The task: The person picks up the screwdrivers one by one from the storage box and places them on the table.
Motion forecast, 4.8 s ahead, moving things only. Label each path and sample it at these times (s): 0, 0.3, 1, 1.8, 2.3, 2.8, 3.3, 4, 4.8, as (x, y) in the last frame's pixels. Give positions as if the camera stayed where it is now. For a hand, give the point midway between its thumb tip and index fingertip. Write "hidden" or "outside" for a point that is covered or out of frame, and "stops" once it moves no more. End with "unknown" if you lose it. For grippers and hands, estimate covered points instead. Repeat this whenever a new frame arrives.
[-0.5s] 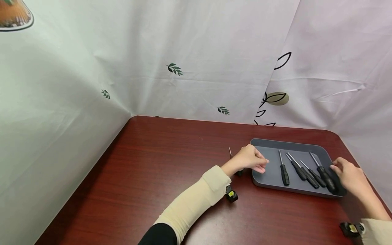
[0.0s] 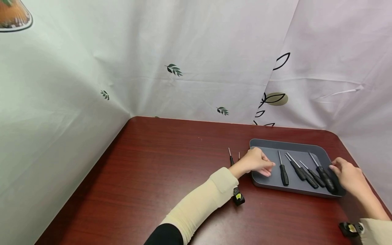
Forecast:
left hand: (274, 169) (278, 168) (282, 172) (285, 173) (286, 172) (285, 171) (284, 172) (285, 169) (284, 167)

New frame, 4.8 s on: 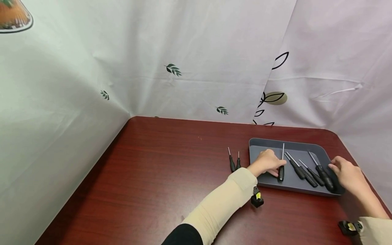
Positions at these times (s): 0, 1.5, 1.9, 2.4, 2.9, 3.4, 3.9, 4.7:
long slim black-handled screwdriver: (282, 167) (276, 162) (275, 161) (272, 158) (266, 156) (259, 156) (249, 154) (233, 154)
left hand: (283, 166) (278, 162) (276, 160) (273, 158) (267, 156) (259, 156) (249, 155) (233, 153)

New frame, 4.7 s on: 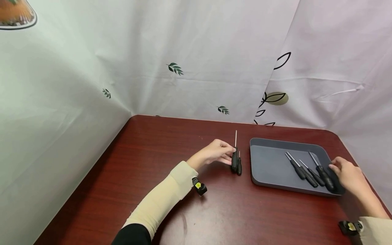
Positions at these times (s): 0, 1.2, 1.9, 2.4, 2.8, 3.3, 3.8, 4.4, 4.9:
long slim black-handled screwdriver: (235, 154) (218, 154) (215, 155) (214, 156) (215, 157) stops
left hand: (234, 153) (217, 154) (214, 155) (214, 156) (215, 158) (215, 159) (214, 159) (212, 157) (218, 156)

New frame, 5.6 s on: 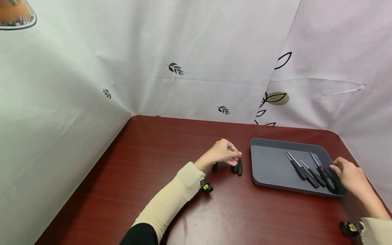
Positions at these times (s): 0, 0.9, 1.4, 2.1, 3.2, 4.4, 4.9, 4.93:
left hand: (239, 157) (270, 161) (282, 163) (290, 166) (298, 169) stops

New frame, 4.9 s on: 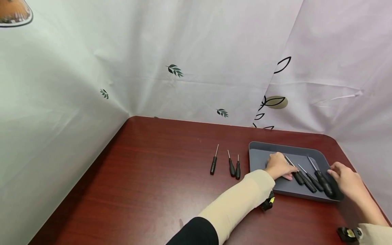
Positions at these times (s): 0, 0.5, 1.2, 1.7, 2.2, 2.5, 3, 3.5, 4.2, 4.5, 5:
short black-handled screwdriver: (296, 174) (294, 175) (293, 175) (292, 175) (291, 174) (289, 172) (289, 170) (287, 169) (281, 165) (278, 164) (273, 162)
left hand: (294, 171) (293, 171) (294, 171) (296, 173) (294, 172) (292, 171) (292, 168) (289, 167) (282, 164) (279, 163) (275, 161)

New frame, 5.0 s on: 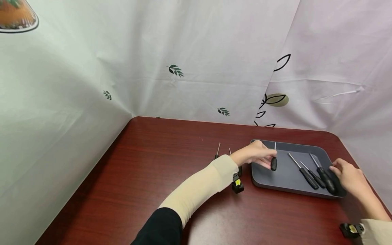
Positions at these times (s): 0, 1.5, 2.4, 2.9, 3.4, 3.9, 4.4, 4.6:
short black-handled screwdriver: (274, 159) (254, 155) (244, 154) (237, 152) (229, 151) (220, 150) (209, 148) (206, 147)
left hand: (276, 158) (256, 154) (245, 153) (236, 150) (228, 149) (219, 148) (208, 144) (205, 144)

